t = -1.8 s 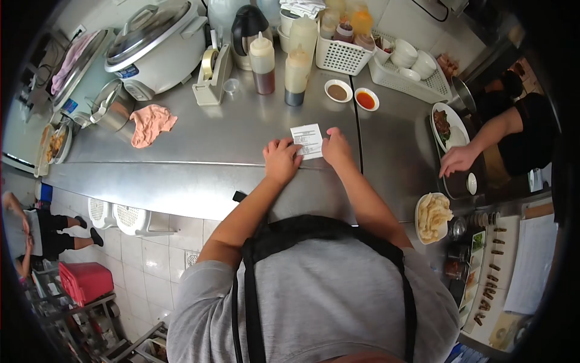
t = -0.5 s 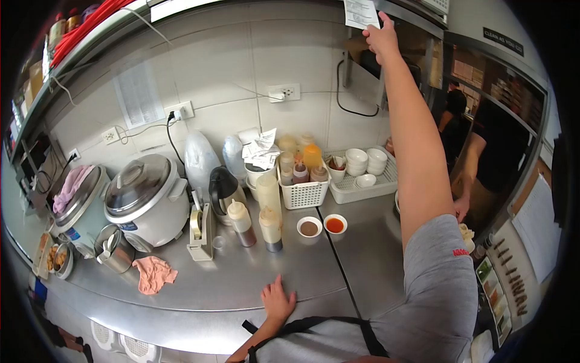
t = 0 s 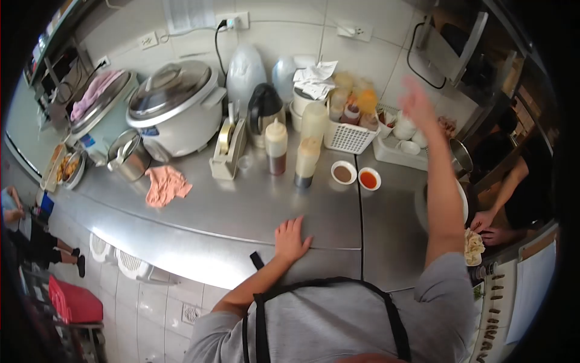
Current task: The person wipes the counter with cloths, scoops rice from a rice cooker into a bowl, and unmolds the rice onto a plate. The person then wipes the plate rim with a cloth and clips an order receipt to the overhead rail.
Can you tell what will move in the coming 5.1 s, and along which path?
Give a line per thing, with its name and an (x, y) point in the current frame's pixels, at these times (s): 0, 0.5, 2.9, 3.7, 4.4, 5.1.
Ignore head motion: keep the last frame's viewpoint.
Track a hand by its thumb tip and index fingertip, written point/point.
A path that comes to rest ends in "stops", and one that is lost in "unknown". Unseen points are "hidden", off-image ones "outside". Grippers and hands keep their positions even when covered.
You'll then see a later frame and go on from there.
blue cloth: hidden (422, 338) (422, 338) (420, 338) (351, 250) (295, 280)
right hand: (399, 99)/(402, 81) (371, 264)/(369, 258) unknown

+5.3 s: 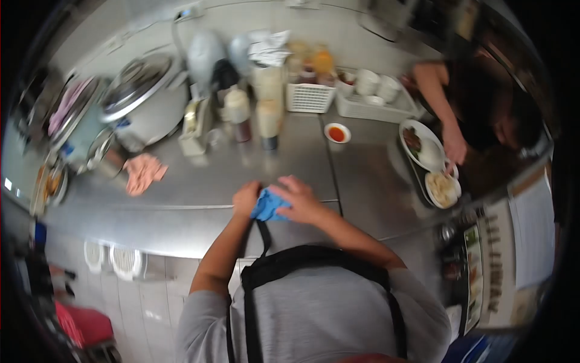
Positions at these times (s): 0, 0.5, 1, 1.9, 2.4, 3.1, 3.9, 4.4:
right hand: (281, 208)/(274, 192) (289, 221)/(280, 210) stops

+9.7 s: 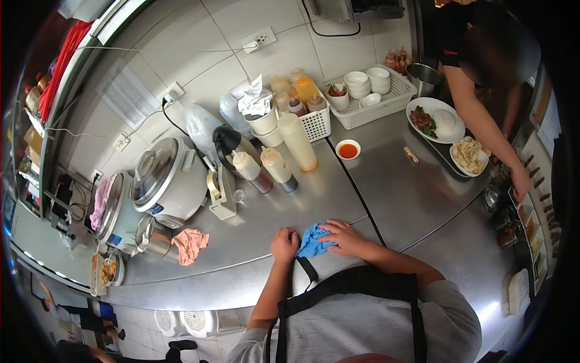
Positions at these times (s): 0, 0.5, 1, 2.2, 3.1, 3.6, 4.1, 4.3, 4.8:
blue cloth: (315, 240) (315, 240) (352, 189) (308, 226) (317, 208) (317, 209) (317, 210) (321, 208) (324, 210)
tall translucent squeeze bottle with orange sauce: (298, 142) (298, 142) (298, 142) (298, 142) (298, 142) (284, 147) (255, 153) stops
squeeze bottle with black sauce: (279, 170) (279, 170) (279, 170) (279, 170) (275, 138) stops
squeeze bottle with dark red sauce: (252, 172) (252, 172) (252, 172) (252, 172) (261, 130) stops
right hand: (330, 248)/(321, 241) (330, 248)/(321, 241) (363, 199)/(361, 192) (326, 221)/(325, 215) (331, 216)/(328, 210) (331, 217)/(329, 210) (331, 217)/(329, 211) stops

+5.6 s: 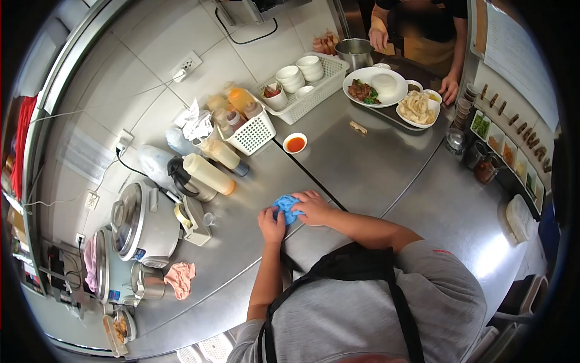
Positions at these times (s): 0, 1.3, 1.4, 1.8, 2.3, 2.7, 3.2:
blue cloth: (288, 208) (287, 209) (290, 204) (329, 177) stops
left hand: (281, 213)/(276, 209) (279, 213)/(276, 209) (279, 213)/(276, 210) (279, 213)/(276, 210) (263, 216)/(258, 212) (229, 249)/(218, 250) (231, 246)/(220, 248)
right hand: (301, 215)/(295, 210) (302, 214)/(297, 210) (306, 208)/(301, 203) (343, 185)/(342, 178) stops

